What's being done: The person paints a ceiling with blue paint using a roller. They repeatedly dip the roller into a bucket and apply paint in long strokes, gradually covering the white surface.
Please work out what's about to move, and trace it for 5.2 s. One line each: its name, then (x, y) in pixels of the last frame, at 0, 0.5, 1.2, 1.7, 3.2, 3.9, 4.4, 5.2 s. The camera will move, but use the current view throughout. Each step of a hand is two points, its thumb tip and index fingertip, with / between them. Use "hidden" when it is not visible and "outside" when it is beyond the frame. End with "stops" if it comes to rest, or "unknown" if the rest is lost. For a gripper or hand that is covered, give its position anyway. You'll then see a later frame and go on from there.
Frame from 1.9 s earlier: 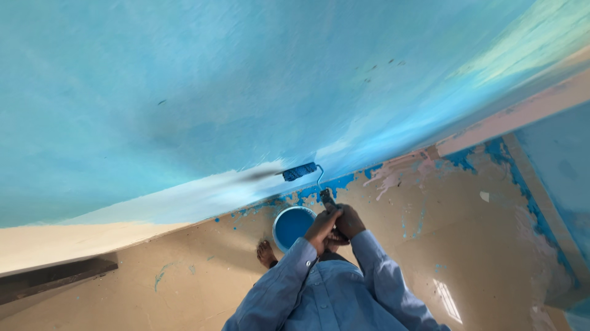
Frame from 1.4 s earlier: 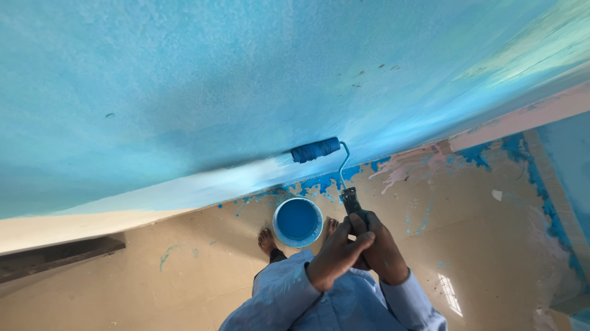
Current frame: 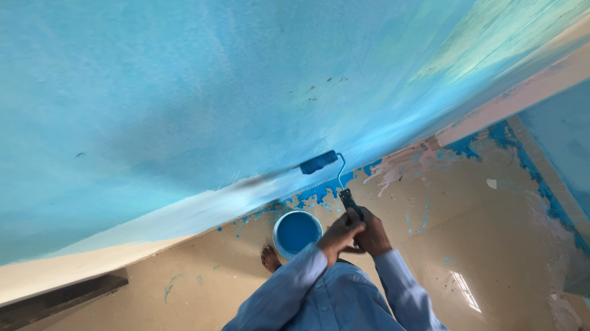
blue paint roller with black handle: (319, 163) (319, 161) (331, 112) (326, 147) (272, 184) (265, 193) (253, 185) (236, 187)
left hand: (370, 222)/(363, 212) (373, 225)/(369, 218) (383, 217)/(363, 180) (374, 221)/(365, 201) (322, 228)/(324, 226) (300, 220)/(304, 223) (307, 251)/(305, 247) (294, 278)/(293, 258)
right hand: (345, 202)/(340, 208) (349, 207)/(347, 211) (363, 186)/(363, 172) (350, 196)/(357, 187) (295, 217)/(301, 229) (282, 219)/(289, 229) (276, 247)/(274, 232) (270, 264)/(263, 245)

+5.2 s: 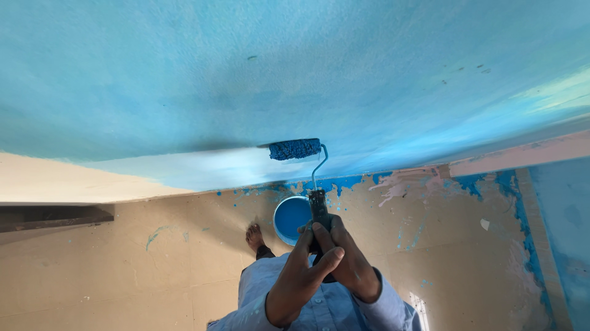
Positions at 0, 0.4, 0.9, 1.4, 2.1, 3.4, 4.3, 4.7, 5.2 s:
blue paint roller with black handle: (295, 149) (289, 166) (282, 154) (277, 168) (266, 158) (250, 159) (249, 160) (239, 173) (230, 155)
left hand: (335, 251)/(329, 234) (326, 202)/(321, 201) (329, 249)/(323, 230) (306, 200)/(305, 200) (299, 239)/(302, 226) (287, 257)/(280, 223) (278, 256)/(276, 225) (276, 207)/(276, 201) (255, 277)/(259, 237)
right hand: (309, 233)/(309, 213) (296, 191)/(296, 202) (304, 225)/(295, 209) (283, 192)/(280, 206) (298, 225)/(288, 223) (290, 232)/(286, 218) (276, 232)/(273, 214) (247, 189)/(242, 198) (263, 231)/(253, 231)

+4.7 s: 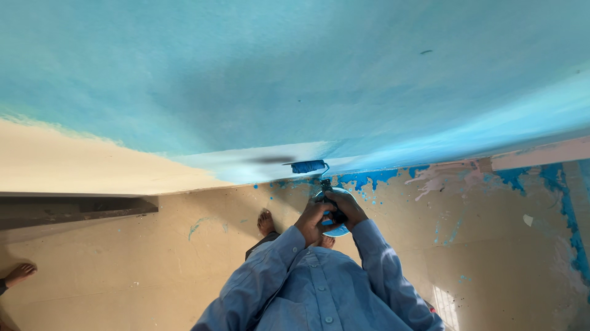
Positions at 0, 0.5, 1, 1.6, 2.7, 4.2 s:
blue paint roller with black handle: (308, 166) (312, 149) (307, 161) (307, 151) (318, 167) (312, 150)
left hand: (345, 200)/(341, 194) (349, 267)/(344, 228) (326, 227)/(321, 211) (337, 262)/(331, 228) (347, 246)/(348, 236) (380, 193)/(380, 193)
right hand: (320, 182)/(313, 191) (347, 222)/(333, 223) (325, 203)/(319, 209) (346, 226)/(341, 209) (346, 240)/(355, 220) (368, 207)/(374, 184)

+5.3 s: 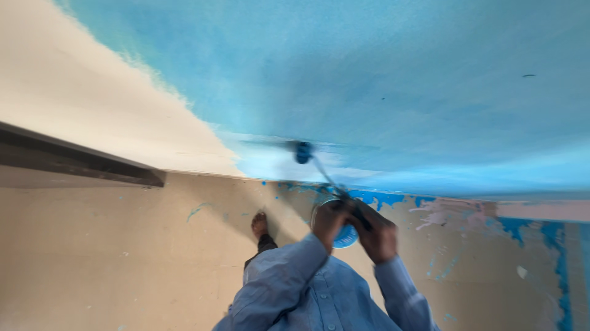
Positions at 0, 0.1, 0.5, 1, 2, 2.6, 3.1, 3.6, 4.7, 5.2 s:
blue paint roller with black handle: (303, 153) (340, 154) (323, 151) (223, 138) (360, 160) (348, 168) (348, 151) (326, 165) (314, 162) (308, 157)
left hand: (359, 196)/(359, 205) (387, 209)/(389, 213) (367, 210)/(368, 210) (284, 177)/(286, 177) (378, 226)/(365, 226) (357, 205)/(360, 207) (364, 236)/(361, 224) (342, 193)/(339, 201) (333, 206)/(328, 204) (333, 227)/(325, 213)
right hand: (343, 212)/(351, 194) (374, 221)/(385, 205) (360, 220)/(371, 202) (281, 192)/(285, 169) (373, 232)/(362, 224) (358, 200)/(348, 206) (371, 215)/(353, 221) (341, 188)/(332, 200) (331, 192)/(322, 201) (334, 209)/(318, 215)

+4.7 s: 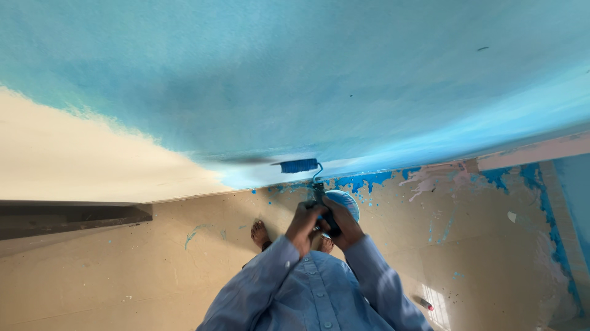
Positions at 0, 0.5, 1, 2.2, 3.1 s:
blue paint roller with black handle: (300, 165) (292, 162) (284, 166) (280, 158) (274, 159)
left hand: (329, 204)/(323, 204) (333, 226)/(322, 213) (320, 206)/(309, 205) (259, 279)/(261, 274) (197, 300)/(192, 287)
right hand: (323, 191)/(316, 203) (330, 208)/(316, 217) (314, 194)/(307, 205) (314, 219)/(303, 229) (309, 215)/(297, 229)

